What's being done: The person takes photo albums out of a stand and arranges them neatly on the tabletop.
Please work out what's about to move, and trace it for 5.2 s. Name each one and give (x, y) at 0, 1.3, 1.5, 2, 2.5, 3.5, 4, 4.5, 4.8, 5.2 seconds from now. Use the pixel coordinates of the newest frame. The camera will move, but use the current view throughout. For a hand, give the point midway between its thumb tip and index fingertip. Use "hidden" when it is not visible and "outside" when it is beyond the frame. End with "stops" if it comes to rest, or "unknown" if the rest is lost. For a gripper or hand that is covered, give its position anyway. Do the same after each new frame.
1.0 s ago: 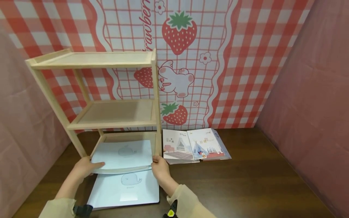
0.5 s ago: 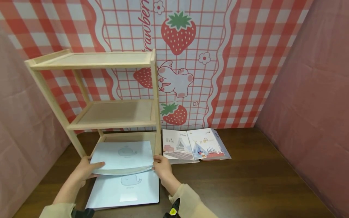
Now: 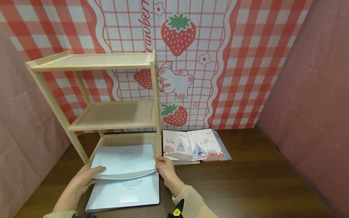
light blue whale photo album: (124, 161) (125, 172) (125, 173) (127, 176) (127, 179) (125, 181) (127, 182) (135, 181) (140, 181) (144, 181)
left hand: (106, 164) (106, 168) (107, 170) (108, 171) (108, 173) (107, 172) (109, 172) (116, 171) (119, 171) (123, 171)
right hand: (160, 161) (161, 167) (161, 168) (163, 170) (162, 172) (162, 176) (162, 176) (168, 174) (175, 175) (179, 174)

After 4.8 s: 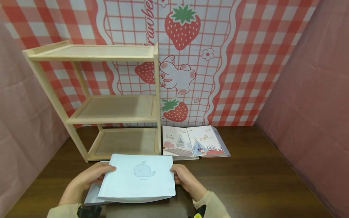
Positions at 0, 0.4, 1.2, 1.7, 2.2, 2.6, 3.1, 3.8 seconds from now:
light blue whale photo album: (140, 176) (144, 176) (156, 176) (163, 174) (170, 174) (176, 175) (181, 175) (188, 175)
left hand: (119, 166) (123, 166) (134, 171) (140, 168) (147, 170) (153, 172) (160, 171) (168, 171)
right hand: (174, 171) (179, 170) (192, 169) (197, 168) (199, 167) (202, 163) (207, 164) (214, 164)

